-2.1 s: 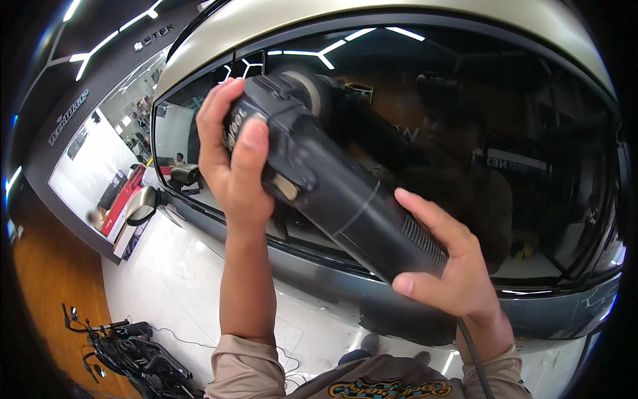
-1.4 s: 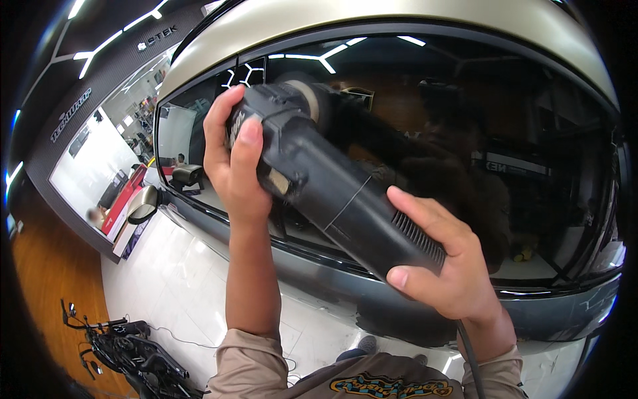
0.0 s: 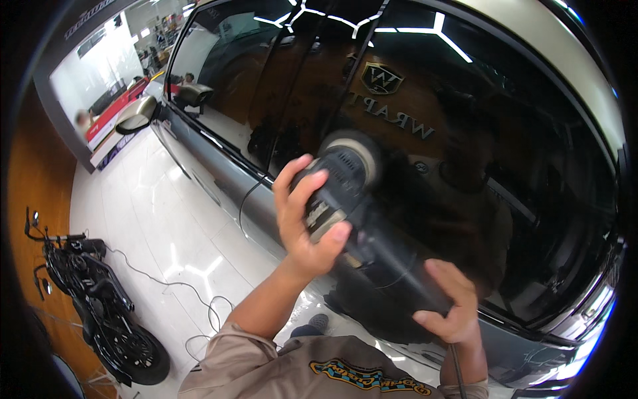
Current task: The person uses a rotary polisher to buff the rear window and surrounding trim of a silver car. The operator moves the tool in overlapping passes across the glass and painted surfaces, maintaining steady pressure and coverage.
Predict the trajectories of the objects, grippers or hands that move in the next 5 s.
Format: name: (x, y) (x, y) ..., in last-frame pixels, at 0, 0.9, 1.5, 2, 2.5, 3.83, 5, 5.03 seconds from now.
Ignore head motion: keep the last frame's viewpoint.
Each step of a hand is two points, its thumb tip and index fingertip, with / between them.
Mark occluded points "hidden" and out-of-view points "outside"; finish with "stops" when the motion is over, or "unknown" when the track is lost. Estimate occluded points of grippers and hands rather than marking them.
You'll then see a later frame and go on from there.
black electric polisher: (369, 234) (361, 252) (379, 278) (337, 255) (397, 298) (447, 312) (505, 341) (506, 341)
left hand: (347, 227)/(320, 172) (349, 261)/(325, 219) (371, 291)/(350, 247) (318, 272)/(295, 219) (397, 316)/(389, 271) (449, 329)/(447, 297) (503, 366)/(514, 333) (504, 365)/(514, 332)
right hand: (414, 318)/(426, 266) (403, 326)/(419, 276) (411, 346)/(427, 301) (382, 328)/(393, 279) (424, 358)/(441, 317) (469, 358)/(479, 319) (510, 374)/(521, 343) (510, 374)/(521, 343)

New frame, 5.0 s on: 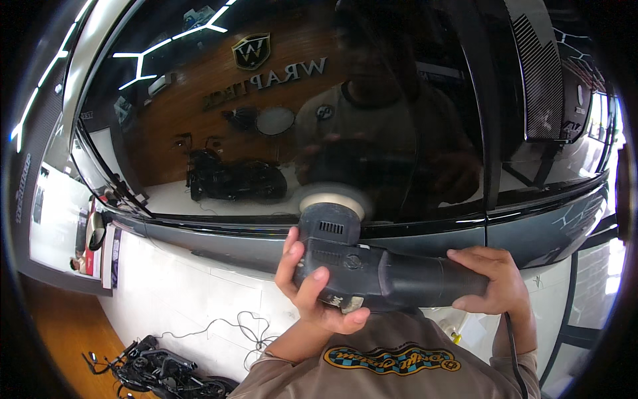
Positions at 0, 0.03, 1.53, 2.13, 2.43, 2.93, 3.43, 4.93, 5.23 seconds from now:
black electric polisher: (369, 271) (372, 271) (269, 263) (395, 258) (394, 267) (405, 261) (415, 263) (396, 163) (382, 238)
left hand: (368, 316)/(325, 269) (369, 315)/(326, 268) (238, 297)/(207, 252) (385, 298)/(328, 241) (383, 312)/(324, 254) (399, 286)/(340, 241) (412, 286)/(364, 246) (357, 127)/(233, 13) (379, 289)/(337, 242)
right hand: (452, 307)/(450, 253) (453, 307)/(451, 252) (349, 308)/(337, 244) (464, 295)/(461, 231) (465, 295)/(460, 232) (475, 295)/(474, 229) (476, 297)/(478, 233) (474, 263)/(458, 155) (432, 303)/(443, 235)

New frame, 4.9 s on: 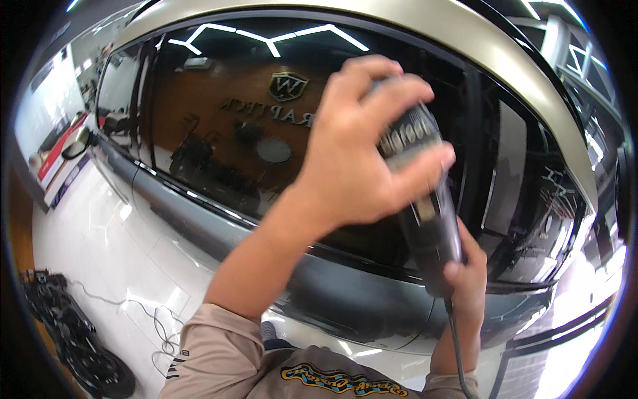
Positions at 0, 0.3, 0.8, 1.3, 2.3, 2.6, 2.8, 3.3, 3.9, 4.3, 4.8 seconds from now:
black electric polisher: (424, 195) (377, 256) (217, 210) (319, 246) (172, 174) (226, 198) (337, 232) (266, 195) (204, 160) (359, 231) (188, 139)
left hand: (432, 163)/(420, 98) (383, 274)/(380, 225) (195, 211)/(184, 168) (311, 262)/(300, 206) (149, 168)/(150, 136) (213, 192)/(203, 143) (324, 241)/(322, 174) (247, 195)/(240, 137) (188, 151)/(187, 105) (368, 218)/(376, 166) (170, 114)/(169, 85)
right hand: (447, 270)/(442, 219) (394, 324)/(409, 281) (256, 275)/(273, 227) (346, 320)/(370, 273) (203, 238)/(222, 194) (262, 274)/(292, 226) (346, 310)/(375, 270) (288, 275)/(323, 233) (237, 241)/(268, 195) (367, 298)/(377, 258) (210, 212)/(244, 167)

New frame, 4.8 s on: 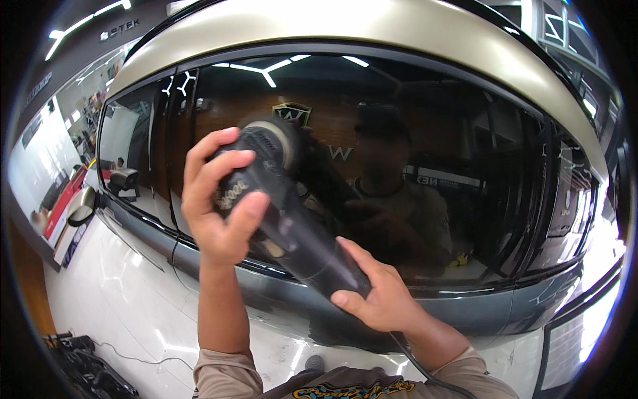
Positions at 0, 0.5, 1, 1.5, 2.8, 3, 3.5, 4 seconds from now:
black electric polisher: (289, 224) (373, 231) (349, 230) (449, 244) (498, 241) (476, 227) (275, 257) (432, 265)
left hand: (267, 201)/(250, 155) (367, 208)/(352, 154) (328, 203)/(312, 149) (472, 235)/(473, 187) (545, 208)/(546, 176) (520, 190)/(517, 149) (244, 249)/(231, 214) (444, 255)/(443, 217)
right hand: (334, 300)/(346, 238) (393, 316)/(408, 251) (375, 310)/(388, 245) (455, 318)/(452, 268) (501, 300)/(487, 258) (480, 293)/(472, 245) (334, 314)/(335, 260) (445, 321)/(451, 273)

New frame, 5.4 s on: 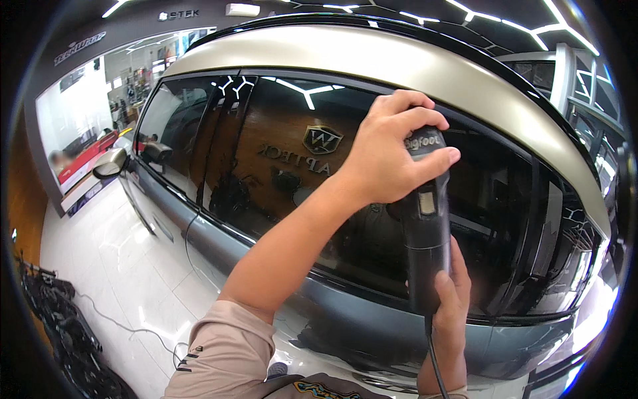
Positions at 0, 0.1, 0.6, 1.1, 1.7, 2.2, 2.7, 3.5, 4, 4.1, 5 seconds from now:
black electric polisher: (427, 209) (392, 197) (278, 153) (294, 158) (258, 240) (329, 297) (433, 333) (495, 263) (460, 249) (446, 235) (290, 152)
left hand: (448, 161)/(435, 130) (406, 143)/(396, 114) (277, 100)/(279, 81) (290, 109)/(287, 88) (237, 236)/(236, 207) (301, 304)/(296, 269) (434, 349)/(431, 316) (509, 243)/(513, 207) (487, 234)/(499, 184) (469, 246)/(476, 174) (277, 232)/(292, 175)
right hand: (438, 274)/(441, 238) (406, 261)/(416, 225) (298, 217)/(329, 184) (312, 217)/(345, 189) (293, 304)/(308, 263) (366, 348)/(373, 310) (457, 371)/(463, 335) (504, 317)/(494, 283) (441, 261)/(493, 208) (435, 248)/(495, 208) (296, 94)/(314, 75)

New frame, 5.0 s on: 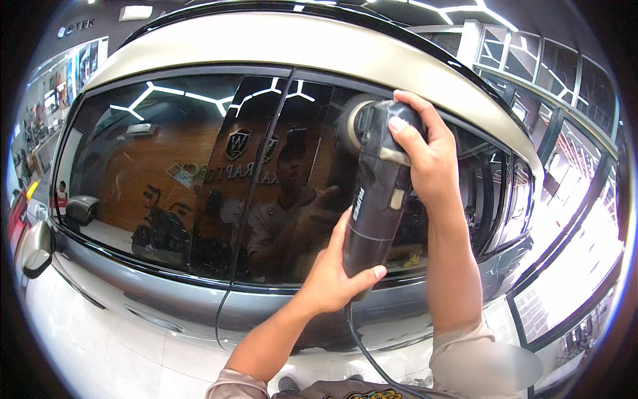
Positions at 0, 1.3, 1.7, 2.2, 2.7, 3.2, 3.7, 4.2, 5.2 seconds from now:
black electric polisher: (379, 190) (323, 297) (312, 310) (370, 293) (456, 222) (495, 204) (426, 210) (376, 192) (360, 299)
left hand: (382, 272)/(349, 208) (296, 360)/(296, 305) (269, 364)/(276, 313) (321, 351)/(328, 297) (446, 291)/(423, 248) (506, 200)/(513, 170) (434, 193)/(430, 157) (383, 148)/(359, 102) (366, 317)/(329, 288)
right hand: (394, 126)/(398, 102) (345, 288)/(363, 251) (324, 311)/(347, 279) (401, 287)/(417, 260) (452, 255)/(485, 217) (479, 230)/(497, 185) (432, 276)/(428, 218) (393, 261)/(391, 195) (402, 327)/(389, 290)

